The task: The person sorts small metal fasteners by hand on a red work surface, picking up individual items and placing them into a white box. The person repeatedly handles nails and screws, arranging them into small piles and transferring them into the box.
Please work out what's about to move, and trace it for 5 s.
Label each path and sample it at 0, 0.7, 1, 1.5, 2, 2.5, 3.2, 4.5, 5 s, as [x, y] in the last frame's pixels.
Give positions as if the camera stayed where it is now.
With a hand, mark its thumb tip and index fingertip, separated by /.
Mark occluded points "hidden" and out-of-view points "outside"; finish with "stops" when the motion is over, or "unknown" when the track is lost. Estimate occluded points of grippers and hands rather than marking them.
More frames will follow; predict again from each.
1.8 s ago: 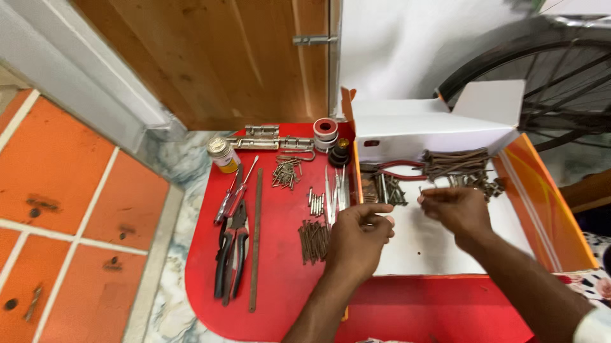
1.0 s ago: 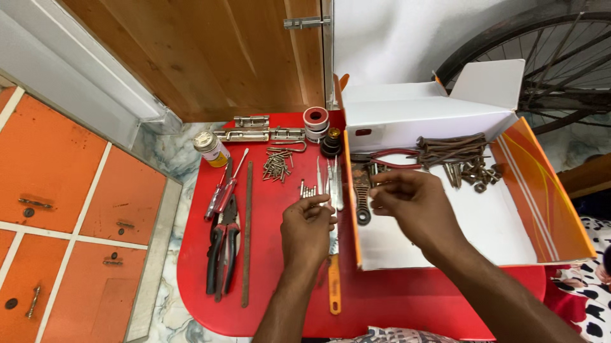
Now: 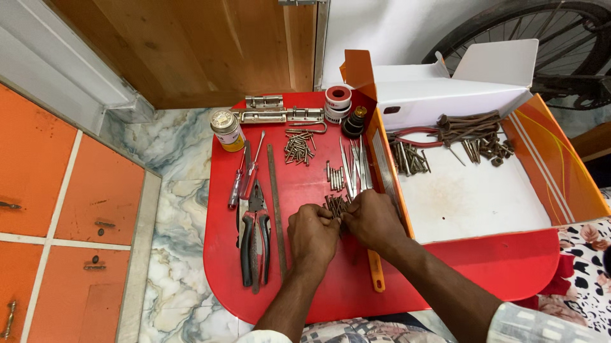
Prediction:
rusty nail: hidden [426, 175] [409, 186] [410, 185] [410, 185] [410, 185] [410, 185] [410, 185] hidden
rusty nail: hidden hidden hidden hidden [427, 176] [434, 178] [435, 183] [415, 184] hidden
left hand: [336, 221]/[329, 218] [333, 212]/[331, 213] [347, 196]/[343, 197] [411, 171]/[408, 167] [442, 178]/[434, 177] [448, 181]/[441, 182] [440, 187]/[431, 190] [328, 208]/[328, 202] [341, 197]/[344, 196]
right hand: [345, 218]/[353, 221] [421, 184]/[420, 177] [407, 193]/[410, 186] [431, 170]/[431, 165] [424, 167]/[433, 171] [429, 166]/[430, 165] [436, 186]/[429, 191] [336, 209]/[349, 202] [355, 205]/[357, 196]

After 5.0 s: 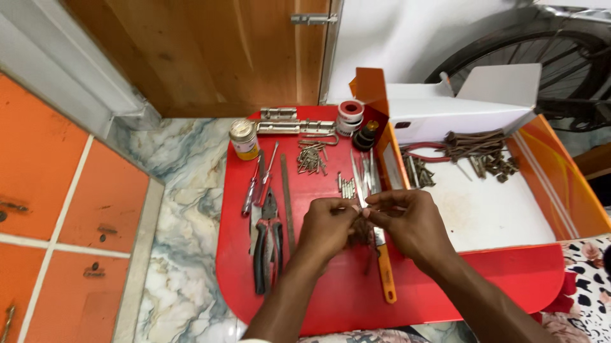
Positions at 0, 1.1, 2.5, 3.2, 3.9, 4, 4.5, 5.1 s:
rusty nail: [362, 211] [441, 170] hidden [423, 203] hidden hidden hidden hidden
rusty nail: hidden hidden hidden [354, 210] [443, 192] [443, 193] [434, 189] [429, 199]
left hand: [355, 208]/[356, 206] [451, 172]/[441, 154] [356, 190]/[352, 186] [352, 210]/[353, 205] [467, 196]/[448, 197] [468, 196]/[451, 204] [461, 184]/[442, 193] [367, 182]/[364, 180]
right hand: [369, 215]/[370, 207] [447, 183]/[439, 172] [363, 202]/[361, 196] [356, 212]/[356, 206] [450, 205]/[436, 192] [450, 202]/[436, 191] [440, 198]/[431, 191] [374, 209]/[368, 201]

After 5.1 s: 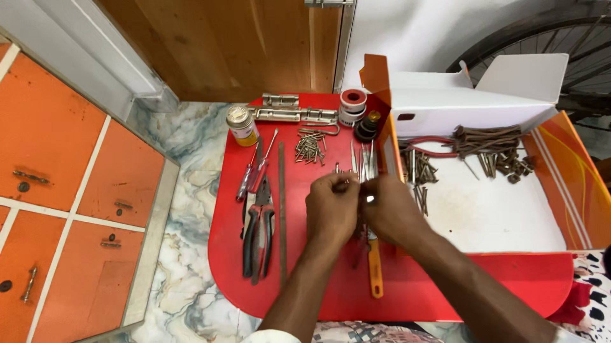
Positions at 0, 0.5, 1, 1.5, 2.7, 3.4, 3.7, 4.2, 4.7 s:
rusty nail: hidden [346, 207] [359, 191] [438, 185] [445, 197] [445, 197] [445, 197] hidden hidden
rusty nail: hidden hidden hidden hidden hidden [342, 210] [347, 200] [423, 187] [437, 187]
left hand: [356, 179]/[355, 177] [345, 211]/[342, 211] [356, 194]/[353, 192] [444, 184]/[438, 177] [365, 175]/[362, 166] [342, 215]/[339, 213] [341, 199]/[335, 194] [420, 183]/[418, 183] [457, 194]/[428, 189]
right hand: [364, 206]/[359, 198] [349, 210]/[352, 204] [360, 198]/[354, 185] [433, 193]/[422, 181] [375, 193]/[365, 180] [347, 215]/[347, 211] [357, 208]/[354, 209] [422, 200]/[419, 198] [444, 202]/[440, 196]

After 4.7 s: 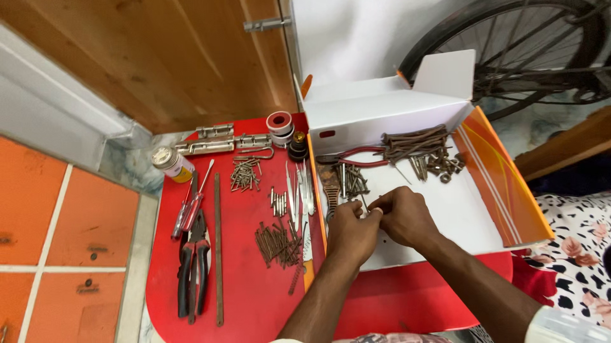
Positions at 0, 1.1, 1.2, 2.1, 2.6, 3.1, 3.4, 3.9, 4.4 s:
rusty nail: [365, 204] [352, 215] [352, 215] hidden hidden hidden hidden hidden hidden
rusty nail: hidden hidden hidden [270, 219] [353, 199] [369, 206] [371, 207] [361, 211] [361, 211]
left hand: [378, 211]/[359, 206] [271, 218]/[271, 213] [265, 225]/[264, 220] [257, 211]/[276, 217] [337, 188]/[348, 193] [373, 204]/[352, 194] [368, 200]/[352, 188] [296, 200]/[297, 191] [253, 225]/[259, 213]
right hand: [376, 217]/[374, 211] [283, 232]/[280, 220] [275, 237]/[279, 229] [273, 222]/[267, 211] [365, 196]/[361, 194] [374, 216]/[373, 208] [372, 211]/[379, 207] [374, 214]/[371, 203] [285, 222]/[286, 215]

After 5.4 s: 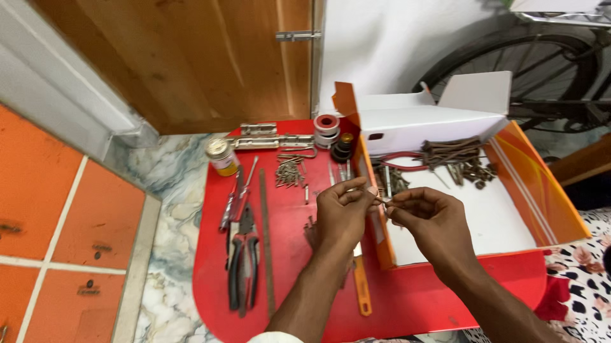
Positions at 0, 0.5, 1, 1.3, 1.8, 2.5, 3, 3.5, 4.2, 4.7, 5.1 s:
rusty nail: [381, 201] [421, 197] [418, 209] [414, 209] [407, 210] hidden hidden hidden hidden hidden hidden
rusty nail: hidden hidden hidden hidden hidden [347, 202] [422, 191] [410, 199] hidden hidden hidden
left hand: [373, 191]/[368, 181] [427, 202]/[404, 191] [422, 199]/[403, 191] [388, 180]/[383, 172] [313, 227]/[310, 226] [320, 194]/[336, 203] [419, 185]/[415, 182] [419, 206]/[412, 211] [393, 178]/[388, 172] [315, 211]/[318, 216] [316, 233]/[320, 237]
right hand: [391, 211]/[392, 203] [425, 213]/[422, 205] [418, 218]/[416, 213] [397, 198]/[394, 192] [335, 229]/[332, 219] [364, 202]/[360, 191] [433, 200]/[426, 193] [413, 201]/[413, 190] [410, 192]/[410, 184] [344, 230]/[338, 218] [329, 238]/[330, 234]

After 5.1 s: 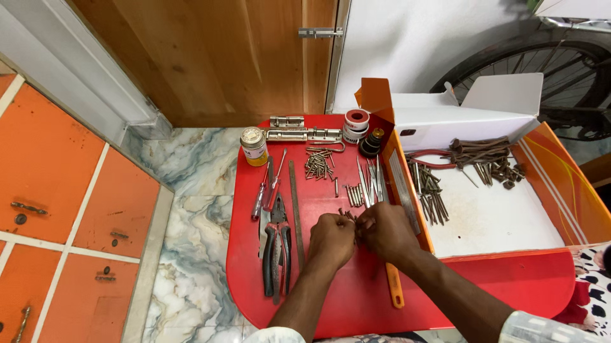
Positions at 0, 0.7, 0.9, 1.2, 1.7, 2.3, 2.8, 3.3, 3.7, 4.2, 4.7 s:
rusty nail: [355, 221] [363, 206] [389, 194] [420, 178] [454, 186] hidden hidden hidden hidden hidden hidden
rusty nail: hidden hidden hidden hidden hidden hidden hidden [340, 215] [349, 209] [421, 180] [455, 206]
left hand: [348, 224]/[350, 228] [357, 208]/[363, 209] [383, 194]/[387, 194] [418, 184]/[414, 177] [452, 186]/[446, 177] [432, 183]/[428, 172] [349, 204]/[343, 193] [334, 220]/[326, 212] [340, 213]/[334, 207] [414, 186]/[415, 184] [460, 194]/[437, 187]
right hand: [360, 230]/[361, 226] [375, 206]/[366, 203] [399, 187]/[393, 181] [432, 178]/[430, 169] [468, 182]/[460, 176] [454, 202]/[449, 194] [392, 203]/[387, 193] [342, 224]/[350, 214] [361, 209]/[363, 211] [435, 175]/[426, 164] [456, 210]/[451, 201]

